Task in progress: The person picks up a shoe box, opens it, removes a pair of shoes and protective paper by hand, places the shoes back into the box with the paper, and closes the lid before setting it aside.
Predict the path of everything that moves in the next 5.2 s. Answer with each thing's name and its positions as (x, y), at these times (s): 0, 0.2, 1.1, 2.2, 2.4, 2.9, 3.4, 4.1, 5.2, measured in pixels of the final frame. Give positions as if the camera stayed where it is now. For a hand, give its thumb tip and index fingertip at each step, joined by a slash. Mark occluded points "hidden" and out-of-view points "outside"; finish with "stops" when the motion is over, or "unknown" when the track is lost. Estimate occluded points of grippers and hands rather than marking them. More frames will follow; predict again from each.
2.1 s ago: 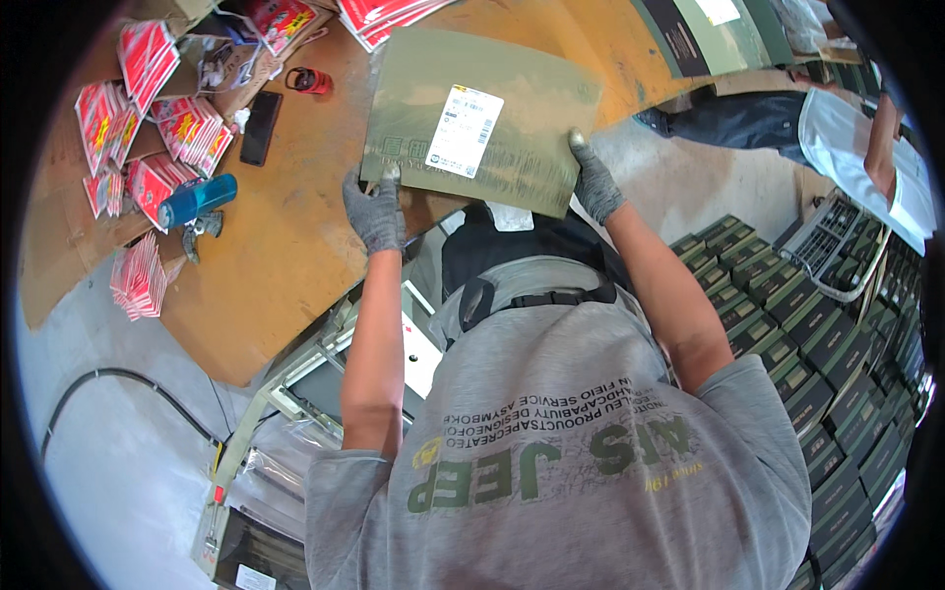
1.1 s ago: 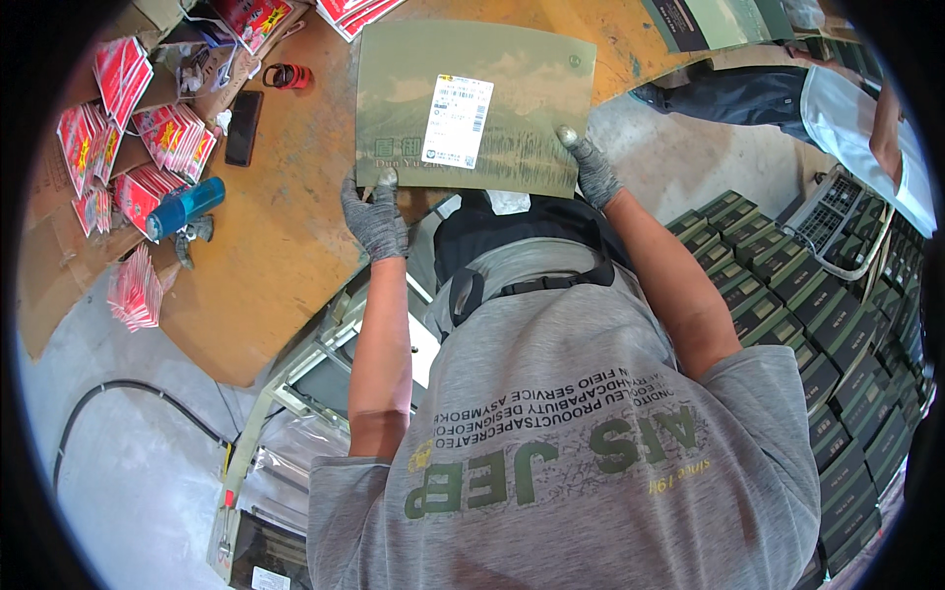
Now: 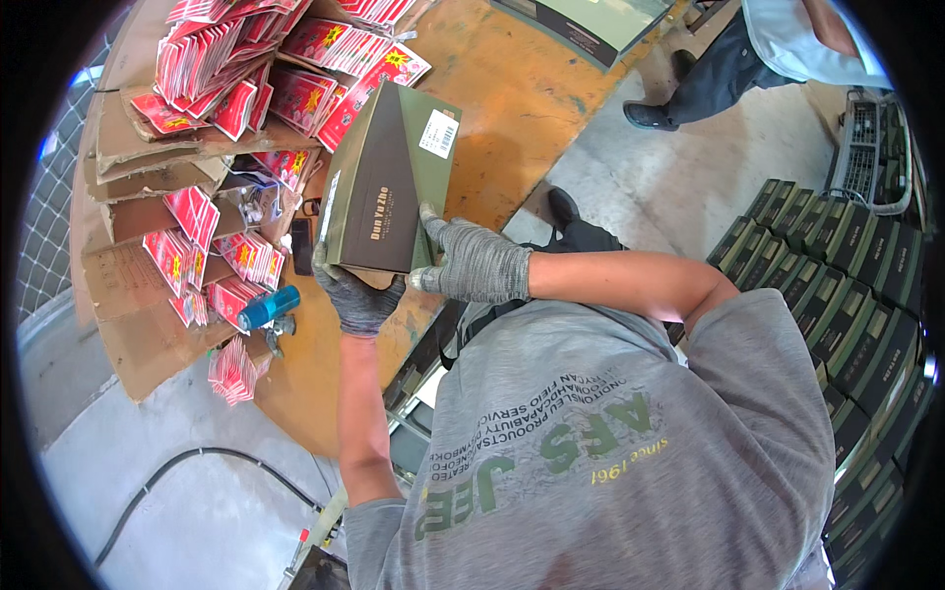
olive green shoe box: (388, 180) (385, 192) (377, 197) (413, 224) (412, 255) (428, 253) (440, 257) (431, 259) (431, 259)
black sneaker without tag: hidden hidden hidden hidden hidden hidden (434, 222) (422, 240) (421, 102)
white patterned tissue paper: hidden hidden hidden hidden (364, 205) (364, 205) (346, 267) (340, 308) (392, 265)
left hand: (396, 267)/(324, 243) (342, 261)/(342, 230) (399, 253)/(353, 227) (446, 236)/(350, 195) (378, 247)/(286, 238) (328, 369)/(323, 369) (423, 260)/(416, 259) (406, 281)/(382, 274) (450, 257)/(393, 275)
right hand: (415, 285)/(435, 207) (414, 300)/(423, 224) (428, 290)/(423, 218) (459, 203)/(464, 141) (459, 187)/(451, 152) (480, 173)/(482, 154) (485, 166)/(488, 152) (402, 193)/(407, 184) (506, 5)/(459, 40)

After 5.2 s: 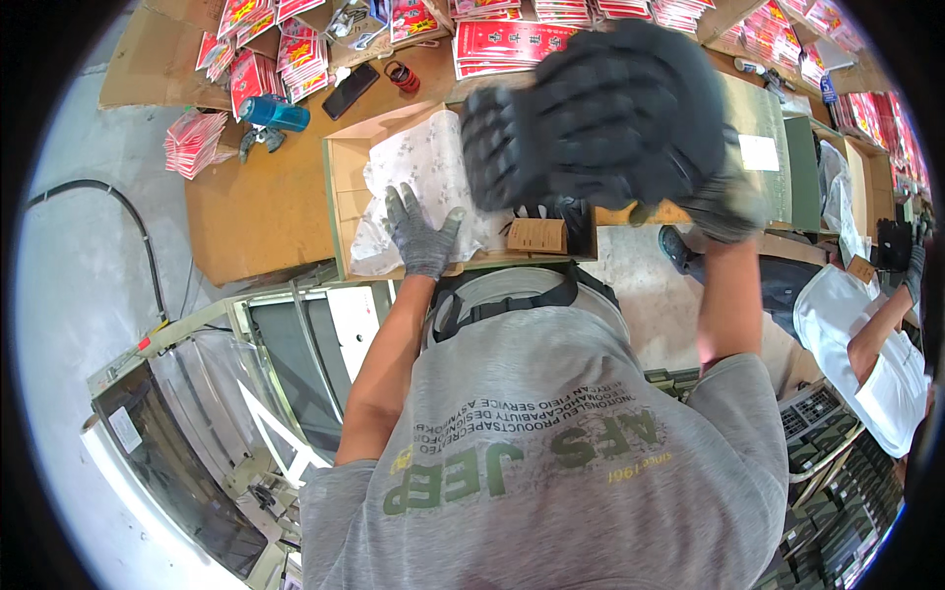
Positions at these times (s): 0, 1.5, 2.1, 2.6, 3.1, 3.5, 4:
black sneaker without tag: (598, 118) (617, 150) (617, 150) (617, 150) (617, 150) (617, 150) (619, 158)
black sneaker with brown tag: (570, 215) (468, 161) (448, 164) (455, 165) (494, 136) (567, 76) (540, 96)
white patterned tissue paper: (418, 184) (381, 202) stops
left hand: (457, 216)/(402, 187) (419, 225)/(374, 201) (425, 212)/(361, 189) (464, 219)/(434, 164) (487, 180)/(479, 147) (466, 200)/(458, 170) (464, 234)/(458, 210)
right hand: (731, 149)/(674, 119) (470, 209)/(485, 144) (479, 195)/(484, 134) (492, 200)/(499, 188) (540, 168)/(548, 144) (587, 92)/(589, 76) (644, 177)/(649, 168)

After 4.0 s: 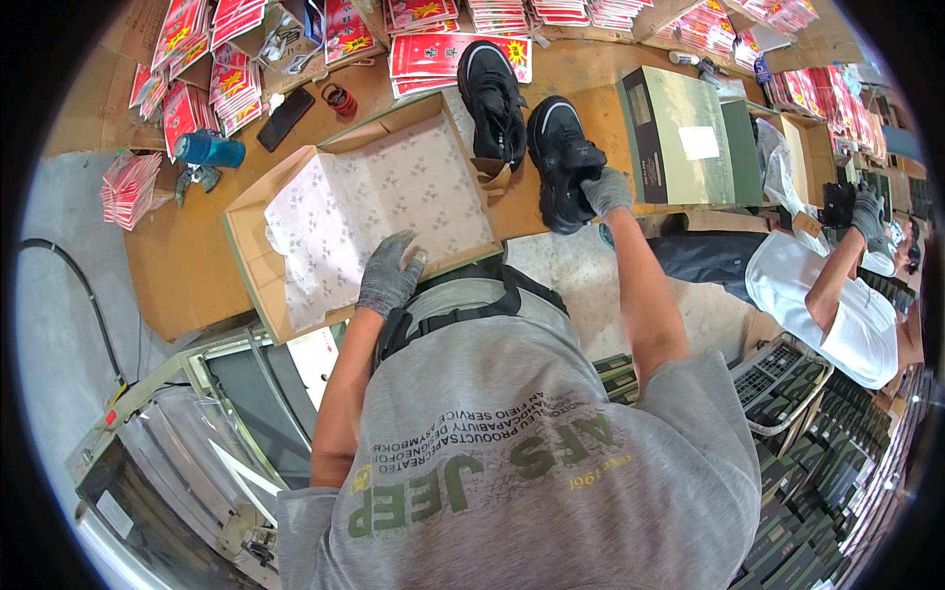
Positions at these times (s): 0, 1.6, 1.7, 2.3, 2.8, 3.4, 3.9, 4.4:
black sneaker without tag: (563, 162) (383, 200) (385, 200) (385, 202) (357, 181) (409, 108) (460, 93) (474, 123)
left hand: (420, 257)/(411, 233) (361, 217)/(331, 192) (360, 217)/(332, 192) (351, 203)/(338, 185) (298, 168)/(306, 155) (409, 175)/(377, 116) (423, 164)/(414, 88) (447, 148)/(462, 114)
right hand: (590, 178)/(593, 168) (444, 203)/(428, 197) (441, 206)/(428, 200) (433, 218)/(435, 227) (469, 117)/(451, 68) (454, 148)/(440, 115) (500, 163)/(492, 93) (470, 244)/(497, 125)

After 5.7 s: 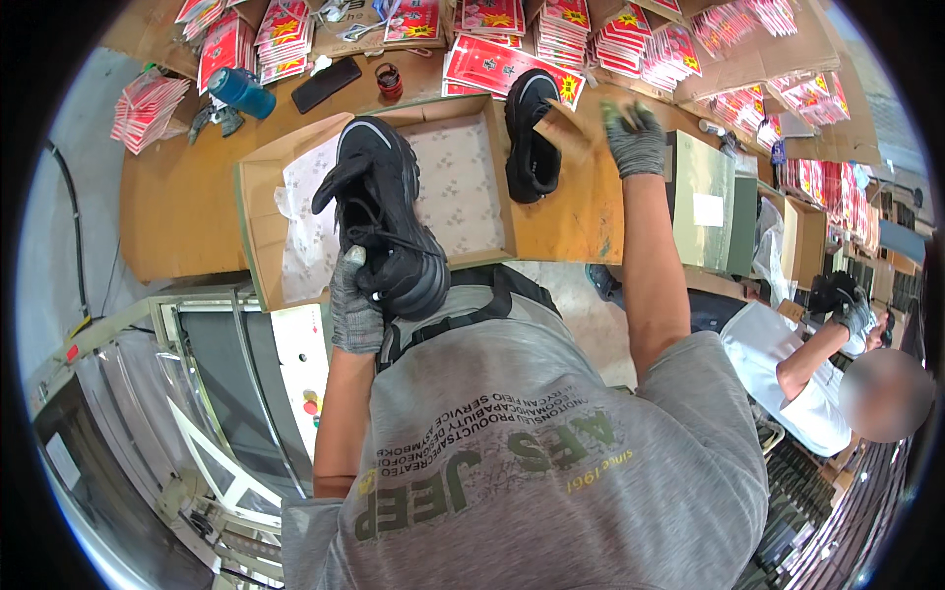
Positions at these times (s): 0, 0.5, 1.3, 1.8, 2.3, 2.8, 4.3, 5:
black sneaker without tag: (384, 215) (381, 237) (397, 222) (392, 225) (418, 164) (469, 117) (418, 178) (432, 180)
black sneaker with brown tag: (532, 136) (529, 140) (554, 135) (554, 144) (606, 143) (670, 165) (538, 190) (572, 192)
left hand: (354, 251)/(373, 232) (362, 270)/(375, 246) (371, 257)/(384, 233) (358, 249)/(378, 232) (385, 213)/(396, 177) (438, 185)/(418, 126) (401, 260)/(380, 199) (415, 249)/(384, 196)
right hand: (629, 105)/(625, 105) (537, 126)/(534, 127) (556, 131)/(548, 132) (569, 171)/(565, 168) (619, 175)/(592, 156) (584, 187)/(585, 116) (525, 277)/(522, 214) (543, 267)/(540, 201)

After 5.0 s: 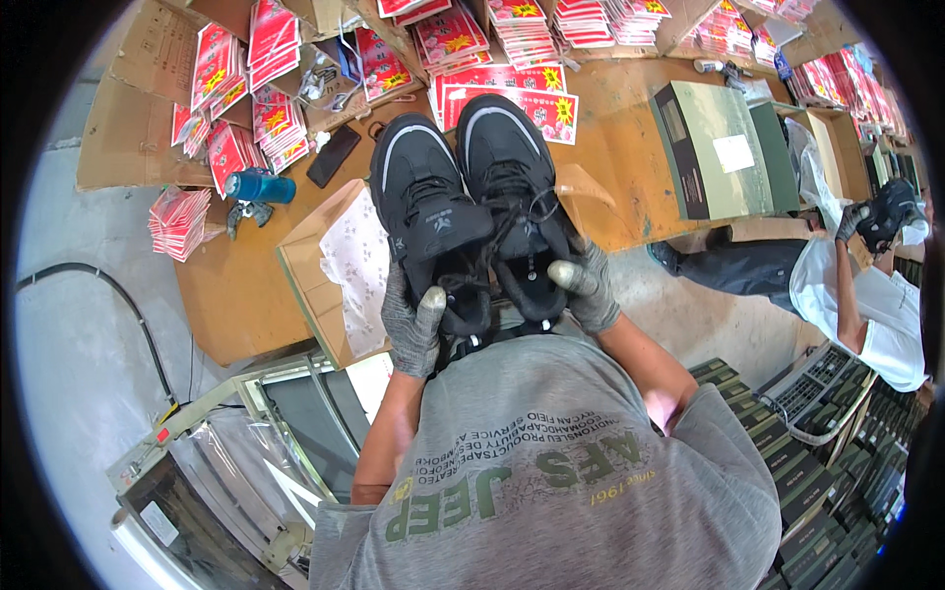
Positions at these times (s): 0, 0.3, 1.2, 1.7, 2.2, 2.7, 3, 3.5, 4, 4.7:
black sneaker without tag: (431, 224) (414, 235) (407, 178) stops
black sneaker with brown tag: (514, 206) (552, 193) (510, 181) (526, 165) (443, 195) (453, 214) (468, 190) (476, 186) (488, 189) (488, 189)
white patterned tissue paper: (359, 268) (359, 268) (359, 268) (413, 209) (431, 219) (428, 225) (426, 221) (432, 227) stops
left hand: (438, 289)/(404, 247) (450, 264)/(397, 244) (474, 219)/(418, 203) (465, 229)/(452, 227) (444, 244)/(403, 217) (448, 242)/(412, 206) (452, 242)/(410, 209) (454, 246)/(414, 210) (445, 256)/(402, 222) (446, 258)/(403, 217)
right hand: (560, 272)/(546, 207) (602, 235)/(571, 195) (588, 189)/(536, 187) (613, 199)/(563, 182) (500, 202)/(466, 171) (467, 178)/(463, 151) (495, 210)/(504, 179) (493, 211)/(502, 182) outside outside

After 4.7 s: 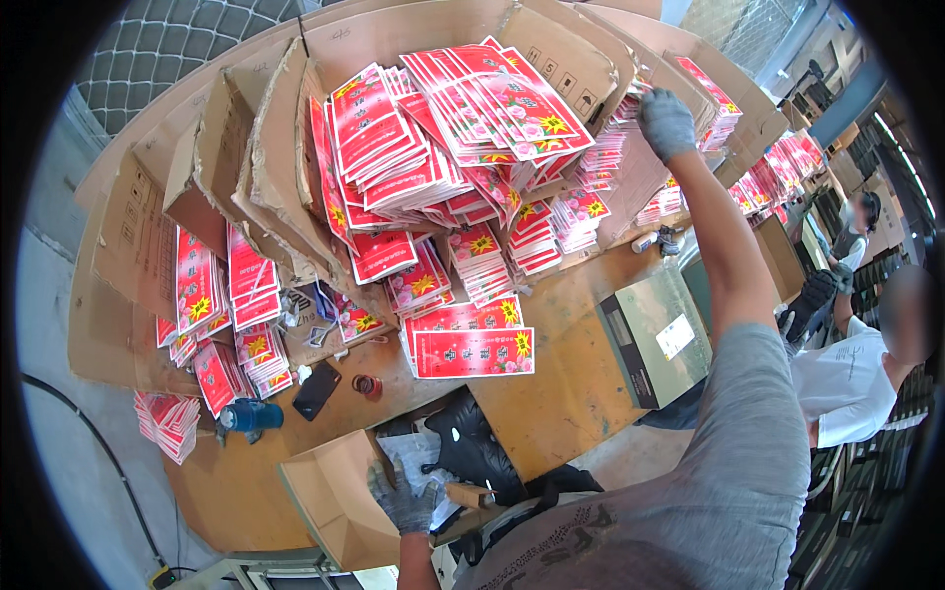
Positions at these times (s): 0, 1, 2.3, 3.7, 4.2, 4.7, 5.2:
red printed insole packet: hidden (651, 98) (455, 461) hidden hidden hidden hidden
small red stamp: (366, 386) (366, 386) (366, 386) (366, 386) (366, 386) (373, 356) (304, 497)
left hand: (435, 488)/(394, 459) (437, 481)/(397, 456) (423, 544)/(438, 543) (369, 532)/(353, 538) (346, 519)/(332, 518) stops
right hand: (642, 110)/(648, 103) (704, 131)/(677, 105) (473, 489)/(516, 436) (458, 471)/(485, 434) (434, 421)/(431, 418) (377, 363)/(381, 340) (329, 491)/(320, 462)

